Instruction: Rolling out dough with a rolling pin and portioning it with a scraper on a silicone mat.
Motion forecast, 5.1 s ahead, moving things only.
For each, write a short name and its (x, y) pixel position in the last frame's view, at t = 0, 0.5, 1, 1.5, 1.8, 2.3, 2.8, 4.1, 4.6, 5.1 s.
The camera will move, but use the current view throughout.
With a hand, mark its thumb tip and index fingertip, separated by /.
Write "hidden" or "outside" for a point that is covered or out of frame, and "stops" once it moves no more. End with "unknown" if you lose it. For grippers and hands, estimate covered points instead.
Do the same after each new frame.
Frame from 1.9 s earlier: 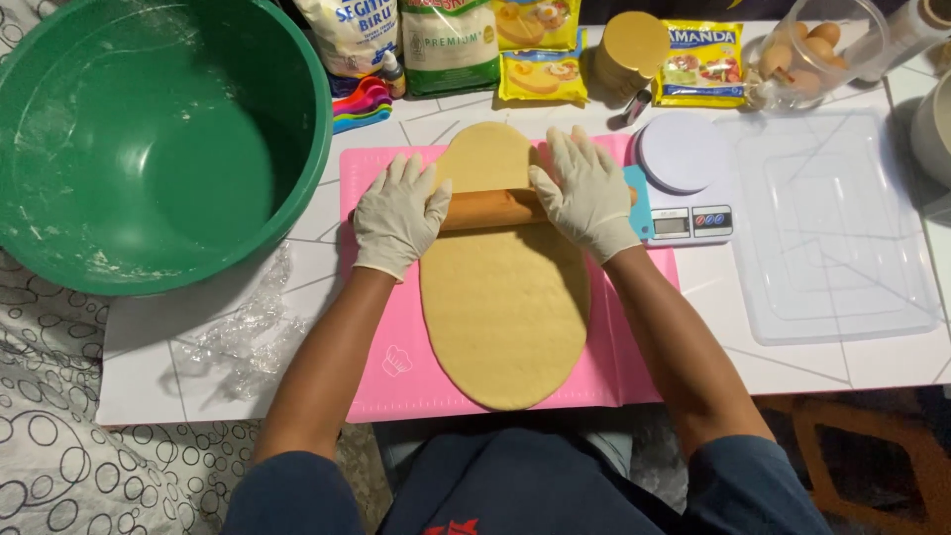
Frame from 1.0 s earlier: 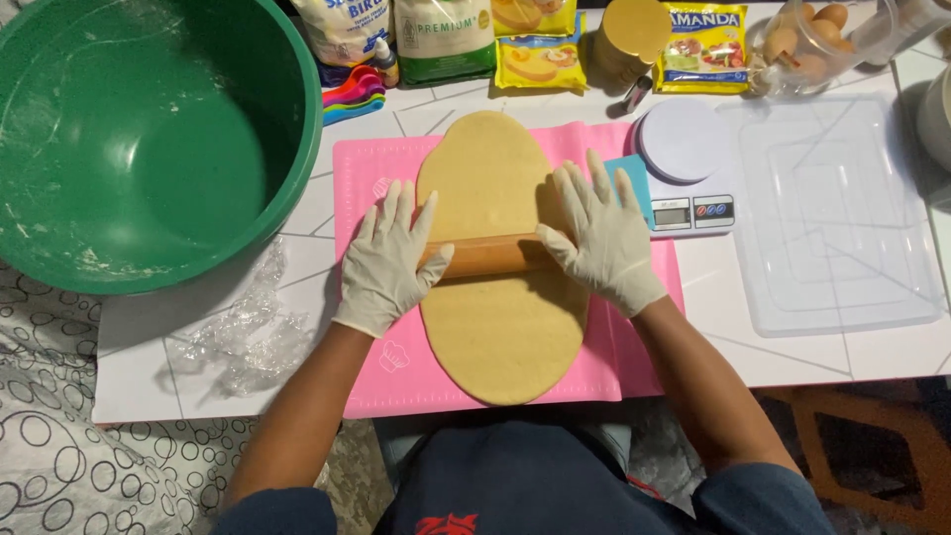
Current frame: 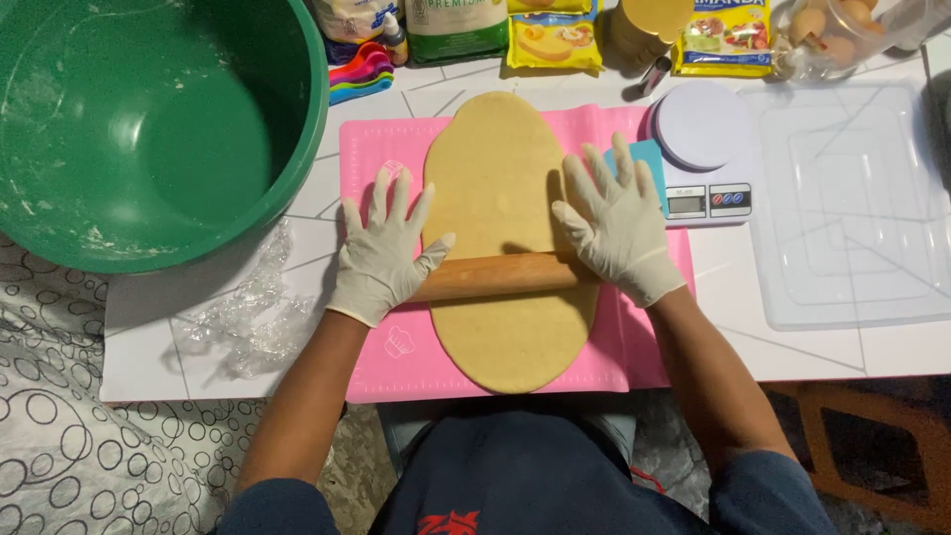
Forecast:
wooden rolling pin: (502, 276) (504, 297) (499, 328) (499, 354) (504, 349) (506, 384) (503, 329) (499, 259) (501, 231) (494, 211)
left hand: (450, 242)/(429, 186) (463, 290)/(445, 215) (457, 334)/(449, 257) (456, 350)/(438, 273) (448, 322)/(424, 259) (458, 411)/(439, 338) (446, 325)/(418, 250) (469, 288)/(444, 220) (468, 271)/(450, 205) (475, 255)/(453, 182)
right hand: (556, 212)/(567, 160) (563, 260)/(567, 200) (562, 307)/(563, 240) (568, 325)/(573, 264) (585, 299)/(583, 251) (584, 372)/(589, 310) (597, 294)/(599, 234) (554, 261)/(570, 192) (552, 257)/(564, 192) (544, 234)/(557, 165)

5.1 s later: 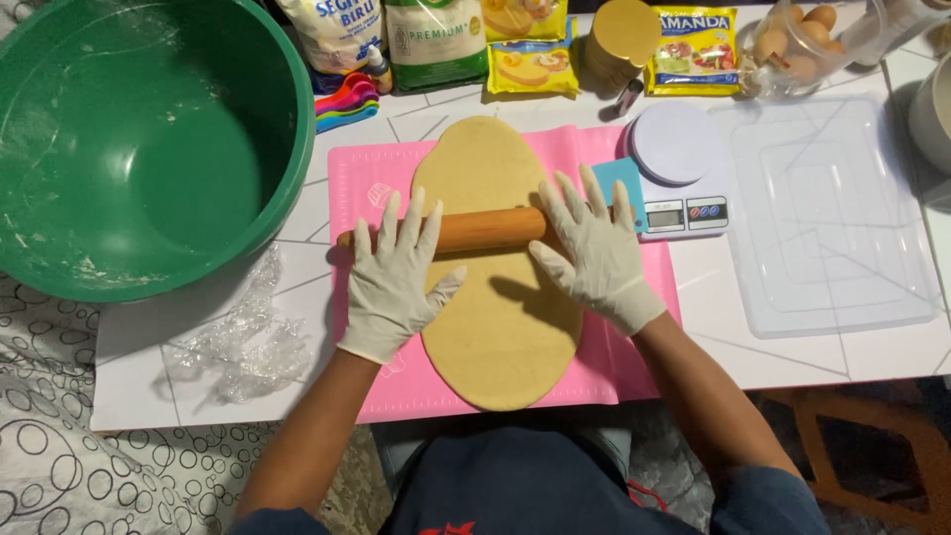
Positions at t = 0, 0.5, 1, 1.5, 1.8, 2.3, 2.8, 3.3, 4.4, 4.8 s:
wooden rolling pin: (481, 230) (480, 203) (479, 177) (479, 157) (478, 144) (481, 169) (477, 156) (478, 154) (487, 191) (490, 196)
left hand: (464, 273)/(440, 204) (460, 224)/(434, 154) (458, 191)/(430, 138) (458, 175)/(424, 120) (455, 137)/(419, 86) (461, 222)/(424, 148) (456, 180)/(423, 123) (441, 166)/(430, 120) (442, 213)/(428, 174) (445, 219)/(430, 176)
right hand: (531, 251)/(541, 185) (524, 204)/(536, 139) (518, 178)/(532, 120) (518, 167)/(543, 111) (511, 128)/(543, 86) (522, 202)/(544, 133) (518, 165)/(541, 109) (520, 159)/(538, 110) (536, 202)/(553, 172) (555, 207)/(549, 165)

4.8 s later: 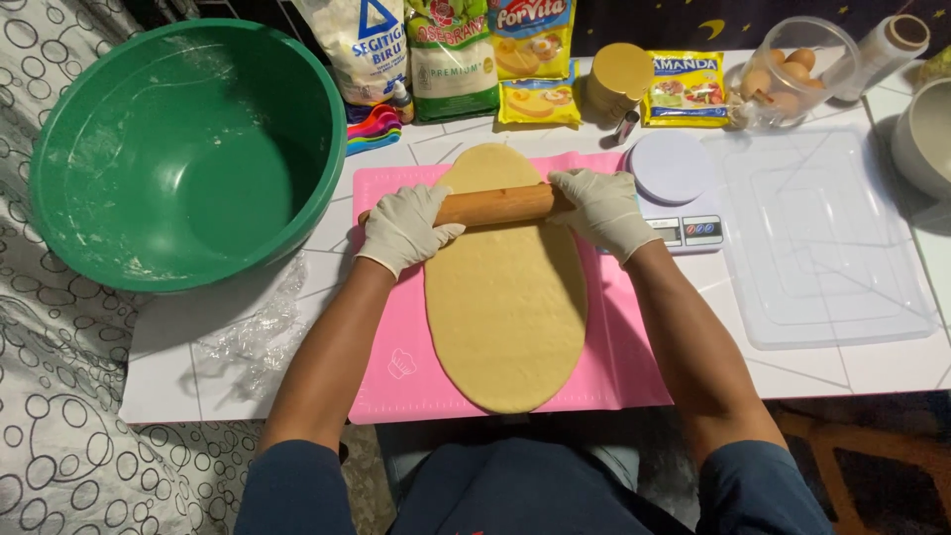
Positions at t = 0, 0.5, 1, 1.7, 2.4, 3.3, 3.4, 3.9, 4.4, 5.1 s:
wooden rolling pin: (498, 207) (492, 225) (379, 227) (352, 222) (351, 221) (346, 241) stops
blue plastic dough scraper: (622, 199) (622, 199) (622, 199) (622, 199) (622, 199) (516, 241) (515, 227) (523, 176) (508, 219) (592, 357)
left hand: (456, 230)/(444, 192) (462, 262)/(444, 250) (385, 287)/(354, 300) (366, 274)/(338, 286) (388, 296)/(360, 258) (511, 249)/(508, 245) (505, 238)/(503, 228) (498, 241)/(492, 218) (507, 250)/(496, 227) (555, 352)/(558, 366)
right hand: (559, 221)/(553, 182) (547, 218)/(533, 173) (636, 191)/(631, 186) (603, 238)/(595, 172) (609, 215)/(592, 176) (509, 251)/(502, 243) (510, 231)/(504, 228) (518, 171)/(516, 172) (501, 203)/(501, 209) (540, 116)/(520, 139)

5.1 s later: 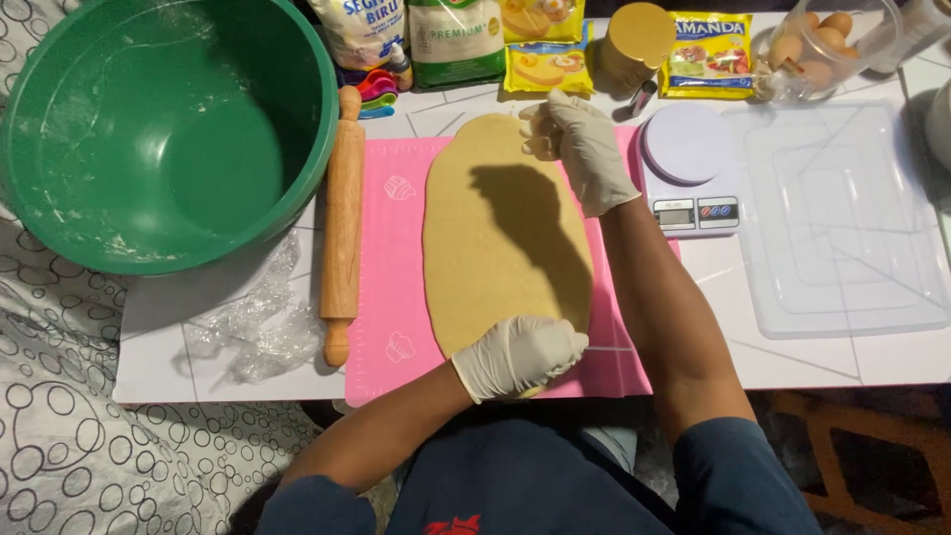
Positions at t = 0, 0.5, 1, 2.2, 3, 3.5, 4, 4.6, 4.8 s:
blue plastic dough scraper: (599, 349) (604, 325) (544, 249) (588, 267) (576, 282) (603, 245) (584, 223) (572, 196) (570, 194)
left hand: (560, 342)/(562, 356) (573, 317)/(560, 337) (527, 264)/(518, 270) (466, 298)/(469, 253) (467, 291)/(471, 262) (473, 277)/(461, 220) (473, 273)/(458, 217) (450, 149)/(451, 142) (464, 135)/(469, 124)
right hand: (553, 89)/(530, 114) (556, 94)/(546, 113) (535, 249)/(535, 256) (595, 264)/(604, 270) (582, 292)/(582, 285) (610, 249)/(614, 255) (594, 235)/(595, 228) (586, 211)/(584, 207) (593, 203)/(583, 198)

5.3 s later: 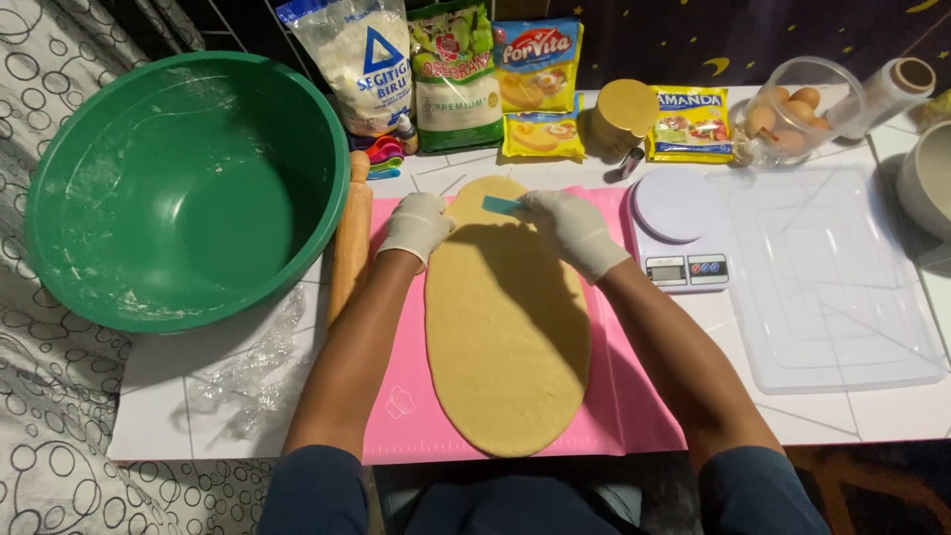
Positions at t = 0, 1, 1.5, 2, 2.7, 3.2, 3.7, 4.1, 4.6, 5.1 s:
blue plastic dough scraper: (507, 207) (447, 195) (449, 195) (458, 198) (496, 199) (532, 200) (558, 205) (508, 270) (515, 299) (515, 299)
left hand: (451, 221)/(447, 210) (478, 232)/(436, 205) (474, 238)/(434, 206) (478, 240)/(433, 206) (475, 242)/(433, 206) (474, 243)/(432, 206) (474, 243)/(432, 206) (473, 241)/(431, 206) (459, 227)/(431, 208) (463, 230)/(431, 207)
right hand: (520, 214)/(517, 205) (474, 193)/(467, 200) (478, 193)/(467, 199) (486, 195)/(476, 200) (523, 199)/(519, 202) (562, 205)/(559, 201) (585, 205)/(577, 203) (536, 279)/(524, 280) (518, 200)/(520, 192) (499, 196)/(504, 187)

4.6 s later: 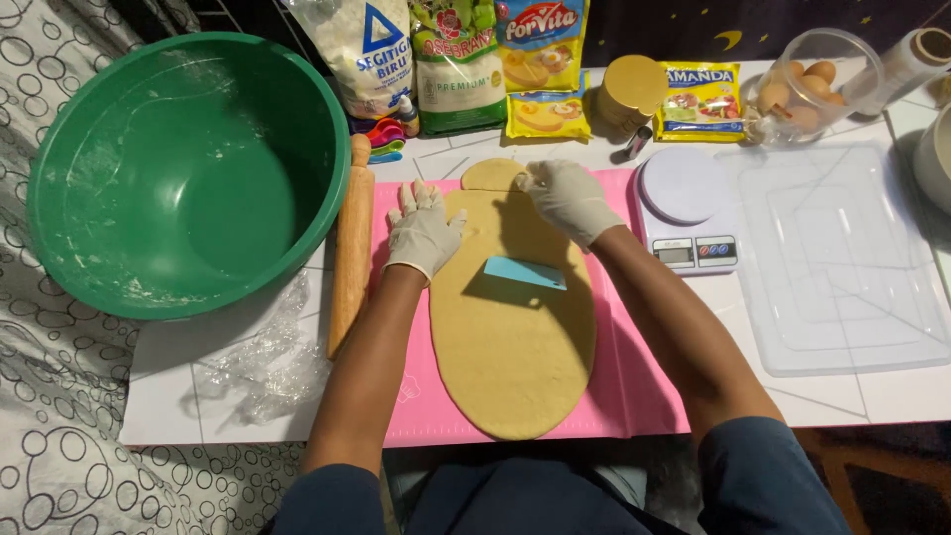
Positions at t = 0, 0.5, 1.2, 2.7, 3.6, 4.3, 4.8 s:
small half-moon dough piece: (495, 175) (488, 173) (482, 178) (504, 181) (591, 144) (647, 219) (579, 256)
left hand: (463, 210)/(434, 191) (467, 213)/(434, 190) (470, 218)/(435, 192) (473, 219)/(476, 187) (470, 216)/(473, 182) stops
right hand: (523, 182)/(524, 174) (503, 178)/(508, 169) (491, 184)/(491, 176) (517, 181)/(496, 176) (596, 143)/(586, 138) (632, 211)/(627, 206) (589, 257)/(578, 238)

